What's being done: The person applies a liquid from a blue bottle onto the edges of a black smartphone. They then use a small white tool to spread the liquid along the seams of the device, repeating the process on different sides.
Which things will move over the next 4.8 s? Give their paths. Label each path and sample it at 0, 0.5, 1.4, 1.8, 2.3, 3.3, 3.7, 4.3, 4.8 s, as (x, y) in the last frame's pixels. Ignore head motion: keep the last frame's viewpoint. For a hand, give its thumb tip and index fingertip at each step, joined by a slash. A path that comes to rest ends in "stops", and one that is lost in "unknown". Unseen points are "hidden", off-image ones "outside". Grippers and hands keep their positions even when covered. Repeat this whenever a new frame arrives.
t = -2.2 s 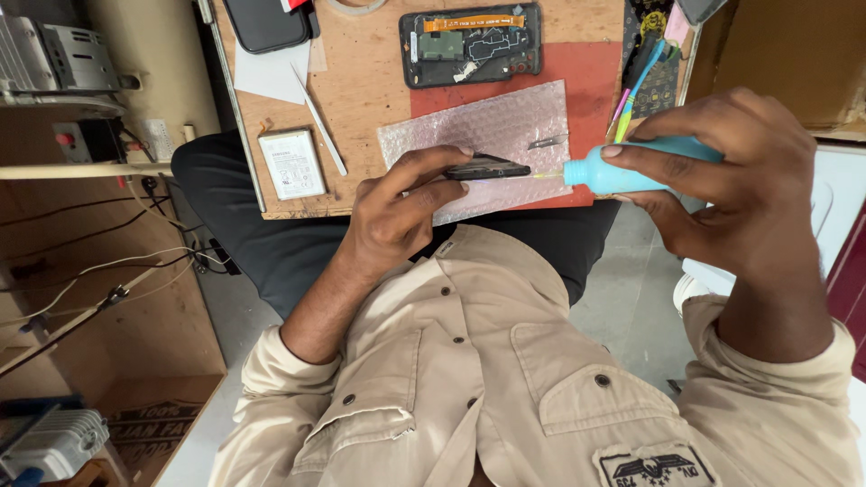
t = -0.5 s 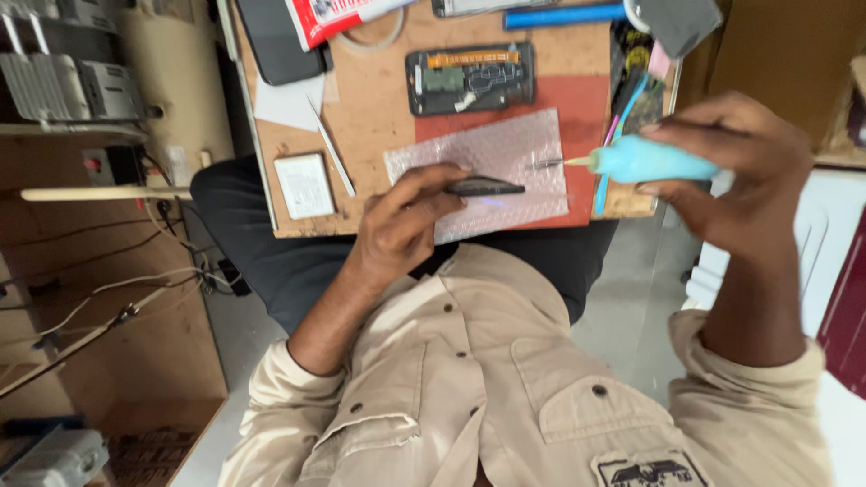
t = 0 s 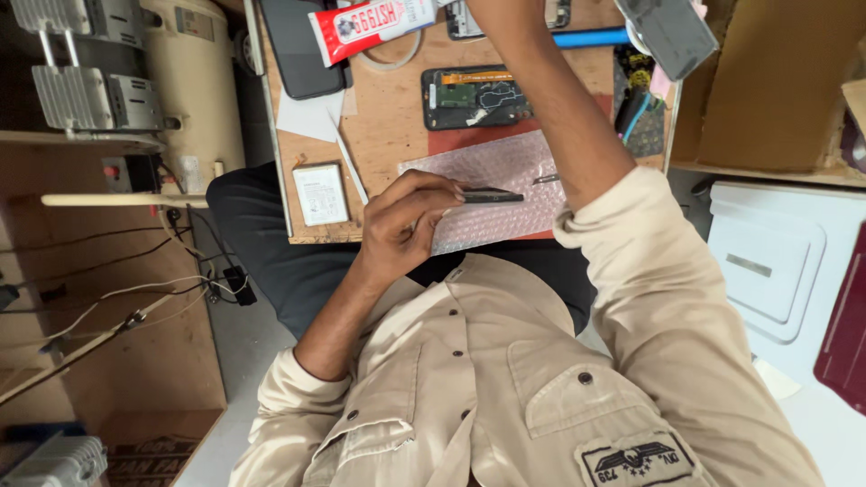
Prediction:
black smartphone: (484, 196) (483, 189) (489, 175) (487, 181) (481, 182) (495, 175) (474, 170) (468, 176) (474, 185)
thin translucent white plastic card: hidden hidden (494, 180) (493, 186) (491, 187) (497, 180) (475, 179) (472, 186) (473, 190)
left hand: (438, 206)/(458, 198) (443, 194)/(445, 185) (449, 187)/(444, 186) (445, 186)/(440, 187) (444, 182)/(438, 184) (441, 186)/(439, 189) (432, 181)/(430, 179) (434, 186)/(430, 188) (423, 192)/(426, 196)

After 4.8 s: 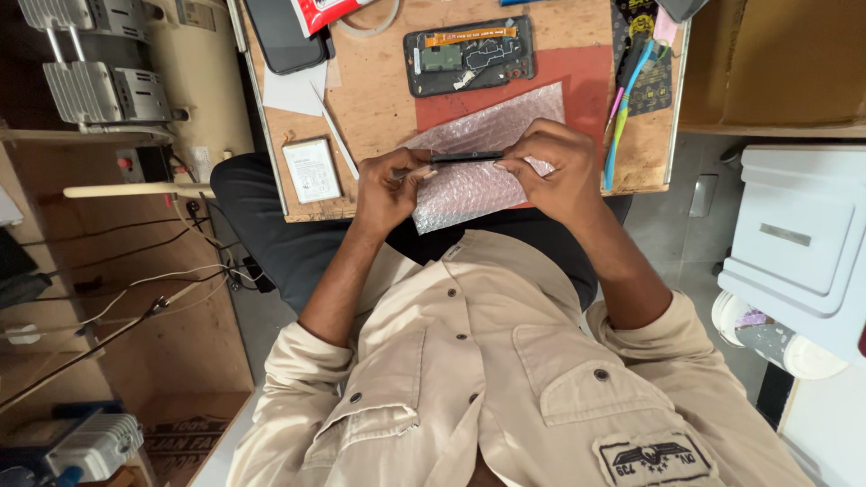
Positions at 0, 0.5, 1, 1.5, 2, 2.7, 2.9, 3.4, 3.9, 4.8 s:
black smartphone: (465, 158) (466, 163) (467, 159) (456, 143) (457, 141) (458, 146) (453, 146) (461, 146) (455, 146) (467, 140)
left hand: (416, 170)/(419, 173) (424, 163)/(419, 171) (423, 162)/(422, 168) (420, 153)/(398, 164) (424, 157)/(425, 154) (413, 169)/(417, 165) (422, 164)/(421, 162) (427, 158)/(399, 168) (424, 158)/(404, 165) (424, 143)/(416, 152)
right hand: (501, 162)/(512, 159) (507, 166)/(510, 159) (503, 168)/(514, 163) (492, 164)/(500, 152) (494, 148)/(500, 142) (491, 149)/(509, 142) (493, 153)/(516, 143) (495, 163)/(517, 157) (493, 165)/(507, 155) (499, 154)/(506, 147)

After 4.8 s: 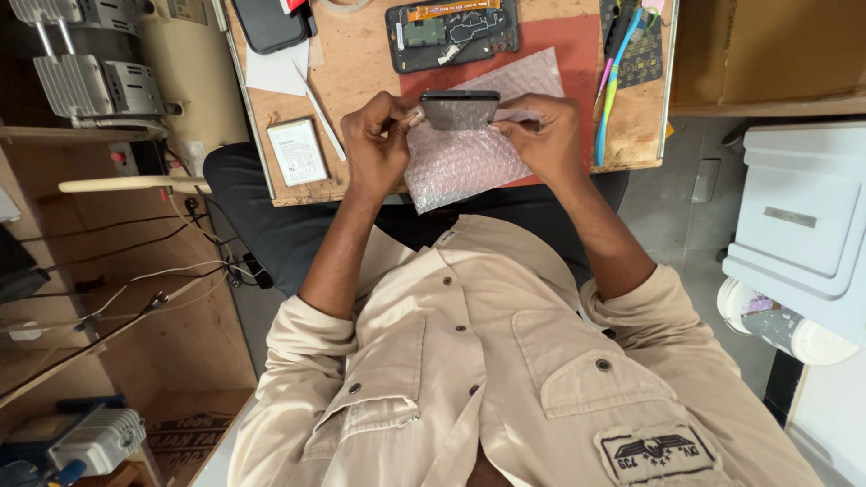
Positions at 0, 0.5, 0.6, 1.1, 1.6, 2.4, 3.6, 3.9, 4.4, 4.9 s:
black smartphone: (460, 108) (477, 102) (476, 108) (475, 113) (475, 116) (477, 118) (471, 109) (470, 108) (464, 114) (470, 118)
left hand: (415, 113)/(407, 122) (433, 122)/(419, 111) (440, 122)/(430, 113) (432, 126)/(421, 134) (434, 144)/(422, 148) (425, 142)/(420, 145) (425, 136)/(422, 133) (429, 137)/(427, 134) (429, 142)/(428, 126) (433, 143)/(433, 141)
right hand: (493, 123)/(500, 115) (499, 122)/(510, 109) (500, 122)/(510, 109) (506, 123)/(511, 115) (505, 121)/(516, 112) (511, 121)/(513, 117) (506, 129)/(513, 116) (512, 120)/(519, 111) (505, 122)/(517, 112) (504, 122)/(514, 114)

